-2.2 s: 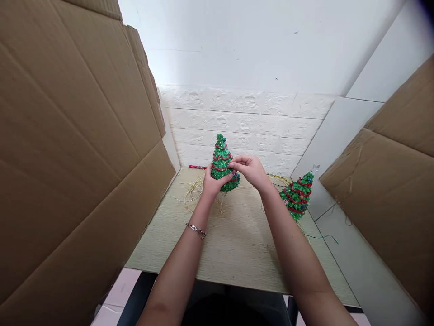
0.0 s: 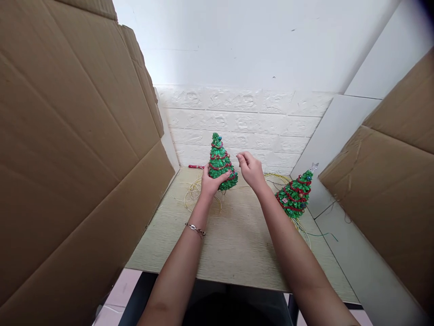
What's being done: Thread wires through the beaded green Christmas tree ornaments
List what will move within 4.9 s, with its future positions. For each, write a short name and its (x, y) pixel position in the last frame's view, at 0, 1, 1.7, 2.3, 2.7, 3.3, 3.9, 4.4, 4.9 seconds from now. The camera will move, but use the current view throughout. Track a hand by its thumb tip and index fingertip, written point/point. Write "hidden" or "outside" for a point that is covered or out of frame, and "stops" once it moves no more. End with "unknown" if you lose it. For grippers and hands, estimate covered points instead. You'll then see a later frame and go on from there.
beaded green Christmas tree ornament: (220, 165) (210, 165) (212, 165) (221, 167) stops
thin yellow wire: hidden hidden hidden (262, 160) (251, 152) (245, 157) (240, 164) (232, 177) (231, 168)
left hand: (231, 173)/(218, 162) (221, 169)/(210, 162) (221, 169)/(212, 162) (224, 175)/(222, 163) (221, 177)/(225, 167) (215, 176)/(223, 169) (217, 176)/(226, 170) (219, 176)/(222, 175) (220, 176)/(226, 172)
right hand: (237, 158)/(234, 160) (239, 190)/(238, 192) (254, 172)/(254, 176) (265, 151)/(265, 136) (259, 152)/(256, 159) (252, 157)/(248, 162) (246, 165)/(242, 170) (235, 175)/(234, 182) (234, 168)/(232, 174)

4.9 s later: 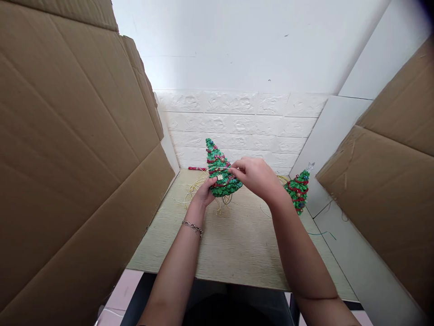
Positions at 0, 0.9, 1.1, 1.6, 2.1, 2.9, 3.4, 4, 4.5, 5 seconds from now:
thin yellow wire: (229, 168) (232, 164) (232, 164) (231, 168) (233, 177) (230, 174) (235, 180) (235, 167) (232, 166) (239, 169)
left hand: (218, 177)/(224, 172) (218, 176)/(223, 171) (217, 176)/(222, 171) (217, 174)/(220, 171) (216, 173)/(220, 171) (216, 173)/(220, 170) (218, 174)/(221, 170) (222, 177)/(224, 169) (221, 175)/(223, 168) (215, 170)/(217, 167)
right hand: (232, 168)/(230, 174) (234, 161)/(228, 167) (235, 162)/(227, 165) (231, 164)/(228, 169) (234, 166)/(232, 172) (230, 172)/(229, 180) (239, 179)/(229, 180) (238, 167)/(233, 173) (234, 170)/(229, 164) (240, 169)/(236, 173)

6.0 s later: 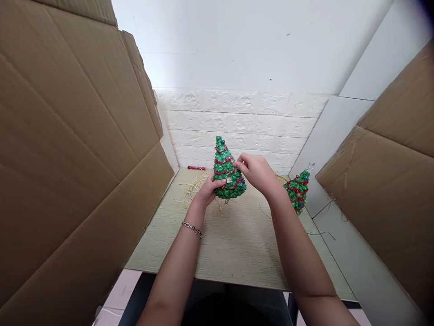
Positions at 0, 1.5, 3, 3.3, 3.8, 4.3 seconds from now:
thin yellow wire: (237, 163) (246, 166) (239, 159) (238, 166) (245, 166) (235, 164)
left hand: (226, 180)/(227, 168) (222, 176)/(225, 167) stops
right hand: (235, 164)/(238, 170) (250, 163)/(246, 170) (233, 163)/(229, 167) (229, 167)/(226, 165) (230, 165)/(229, 169) (232, 165)/(233, 163)

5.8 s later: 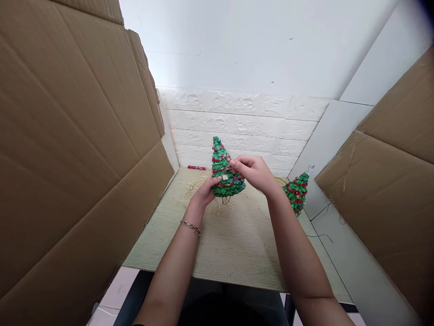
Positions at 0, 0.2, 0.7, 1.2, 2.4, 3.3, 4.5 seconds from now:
beaded green Christmas tree ornament: (224, 170) (224, 170) (222, 169) (201, 161) (207, 164) (211, 164) (210, 164)
thin yellow wire: hidden hidden hidden hidden (228, 179) (268, 150) (257, 154)
left hand: (223, 177)/(228, 172) (223, 177)/(228, 171) (220, 176)/(226, 169) (197, 163)/(205, 160) (202, 165)/(209, 163) (214, 167)/(211, 159) (215, 166)/(212, 159)
right hand: (228, 163)/(232, 173) (227, 164)/(231, 168) (228, 164)/(233, 162) (235, 182)/(233, 184) (228, 178)/(225, 177) (268, 143)/(268, 145) (244, 151)/(242, 151)

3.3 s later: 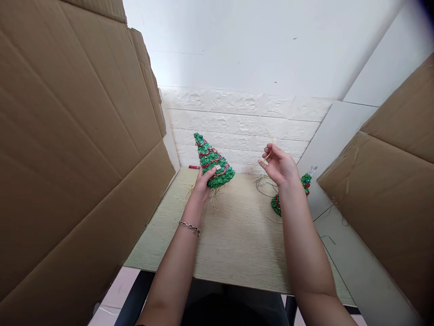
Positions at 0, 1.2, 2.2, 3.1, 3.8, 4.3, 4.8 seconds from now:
thin yellow wire: (270, 150) (259, 155) (266, 156) (241, 178) (239, 183) (212, 184) (202, 181)
right hand: (270, 144)/(270, 146) (246, 151)/(244, 151) (239, 156)/(238, 156) (231, 167)/(226, 169) (227, 174)/(222, 173) (223, 173)/(218, 172) (214, 179)/(214, 184)

